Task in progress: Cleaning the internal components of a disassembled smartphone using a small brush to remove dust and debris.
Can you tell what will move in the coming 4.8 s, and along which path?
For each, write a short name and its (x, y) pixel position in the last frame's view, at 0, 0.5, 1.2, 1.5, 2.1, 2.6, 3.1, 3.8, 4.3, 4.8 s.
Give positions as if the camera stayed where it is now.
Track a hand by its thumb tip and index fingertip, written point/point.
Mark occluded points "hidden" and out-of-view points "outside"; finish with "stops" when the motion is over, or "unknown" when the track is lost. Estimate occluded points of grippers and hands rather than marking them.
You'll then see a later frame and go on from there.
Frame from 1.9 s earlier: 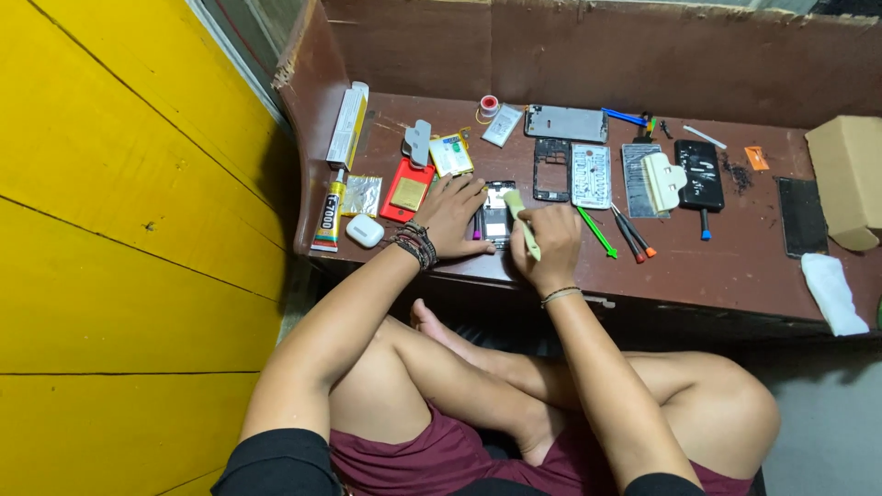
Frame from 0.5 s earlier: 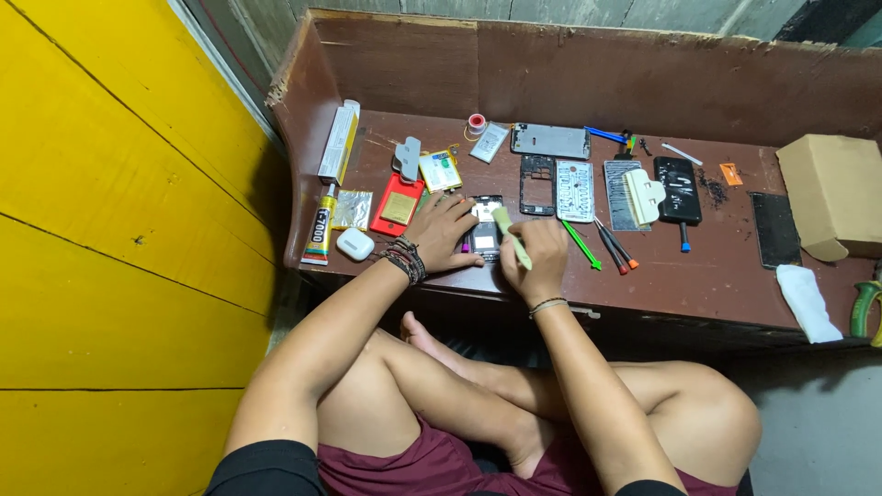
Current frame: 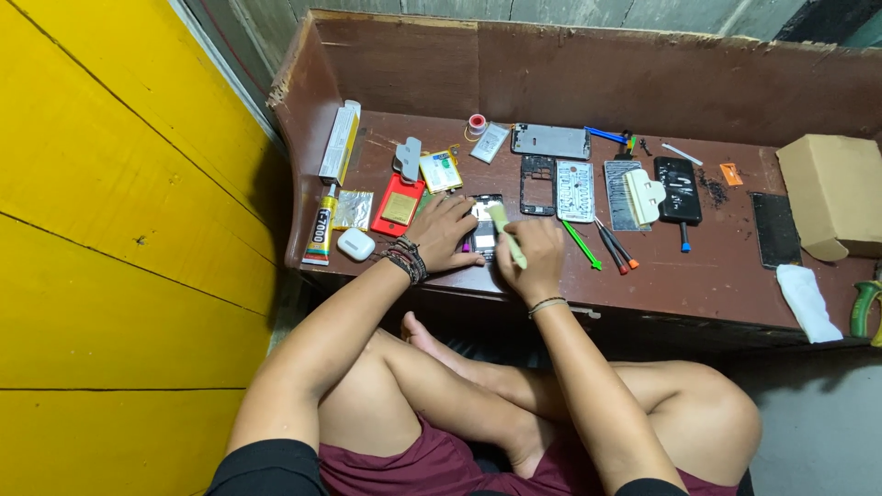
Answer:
left hand: (483, 261)/(470, 225) (483, 261)/(470, 226) (484, 262)/(470, 226) (484, 262)/(470, 226) (484, 261)/(472, 225) (484, 260)/(470, 225) (482, 261)/(474, 221) (481, 260)/(479, 201) (483, 259)/(480, 200) (484, 260)/(476, 216)

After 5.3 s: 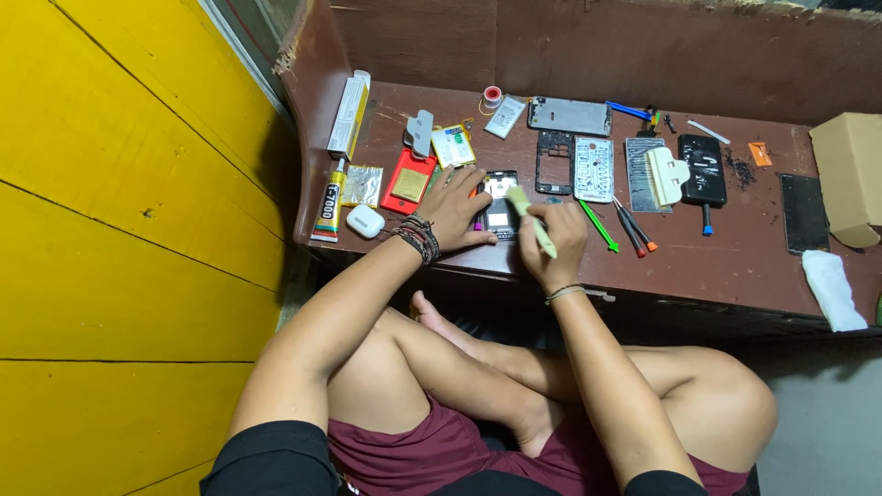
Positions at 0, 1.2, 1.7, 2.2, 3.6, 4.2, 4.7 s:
small pale green brush: (532, 222) (527, 226) (542, 238) (539, 247) (549, 232) (534, 234) (527, 230)
opened black smartphone with screen: (500, 205) (502, 205) (503, 204) (504, 203) (486, 194) stops
left hand: (498, 243)/(483, 203) (492, 238)/(488, 203) (491, 239)/(489, 203) (488, 238)/(487, 203) (479, 184)/(479, 174) (478, 178)/(483, 173) (478, 176)/(484, 170)
right hand: (527, 216)/(529, 214) (525, 223)/(526, 222) (538, 235)/(541, 238) (530, 245)/(537, 244) (534, 231)/(537, 217) (521, 230)/(518, 220) (514, 225)/(510, 218)

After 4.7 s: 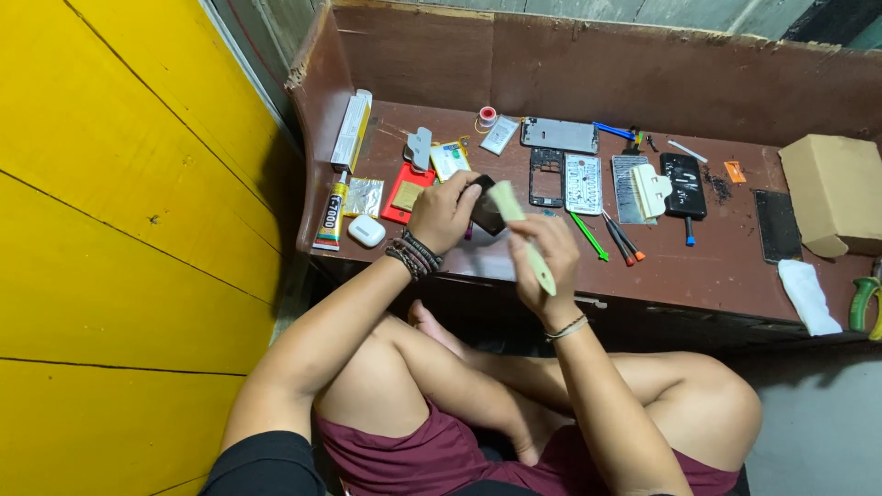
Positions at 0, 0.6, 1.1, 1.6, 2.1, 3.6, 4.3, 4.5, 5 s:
small pale green brush: (524, 238) (531, 232) (550, 225) (506, 252) (503, 233) (501, 228) (520, 231) stops
opened black smartphone with screen: (485, 205) (505, 200) (497, 189) (489, 176) (493, 182) (460, 163) (521, 201) stops
left hand: (477, 187)/(482, 182) (479, 185)/(488, 181) (463, 182)/(464, 170) (451, 177)/(459, 154) (457, 175)/(469, 157) (430, 162)/(438, 141) (510, 231)/(534, 213) (518, 242)/(537, 218) (490, 205)/(494, 191)
right hand: (511, 234)/(507, 227) (511, 230)/(504, 224) (522, 224)/(514, 220) (486, 253)/(477, 249) (506, 228)/(494, 225) (514, 240)/(499, 222) (544, 211)/(528, 210) (545, 215)/(539, 214) (534, 216)/(524, 209)

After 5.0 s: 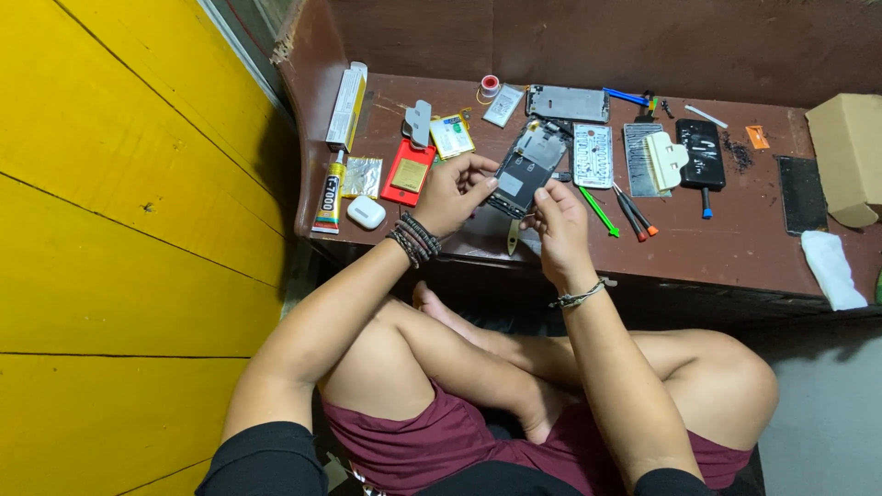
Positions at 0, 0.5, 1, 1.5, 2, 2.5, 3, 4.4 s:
opened black smartphone with screen: (526, 168) (516, 158) (497, 175) (493, 164) (506, 178) (501, 184) (500, 187) (494, 197)
bright green plastic pry tool: (598, 212) (598, 212) (597, 207) (594, 221) (531, 199) (528, 201) (511, 211) (512, 231)
left hand: (493, 180)/(496, 165) (486, 178)/(488, 171) (478, 194)/(479, 188) (471, 188)/(474, 177) (485, 203)/(484, 182) (484, 211)/(494, 173) (483, 210)/(492, 169) (477, 214)/(483, 189)
right hand: (539, 191)/(528, 184) (546, 182)/(538, 166) (594, 219)/(600, 205) (592, 226)/(588, 218) (518, 199)/(517, 213) (519, 203)/(513, 198) (515, 224)/(508, 201) (521, 243)/(526, 217)

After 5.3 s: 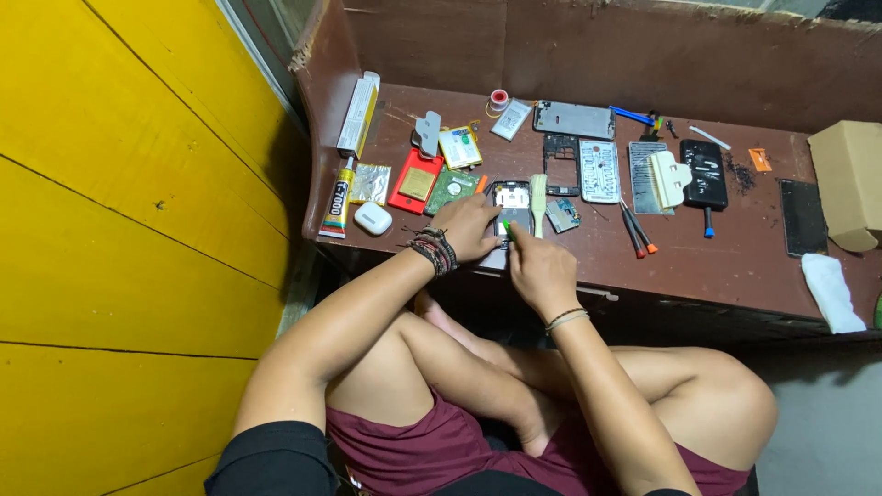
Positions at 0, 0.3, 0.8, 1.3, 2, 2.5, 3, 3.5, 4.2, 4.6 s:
bright green plastic pry tool: (510, 231) (503, 221) (505, 217) (503, 221) (509, 215) (503, 212) (502, 215) (502, 215) (503, 216) (505, 224)

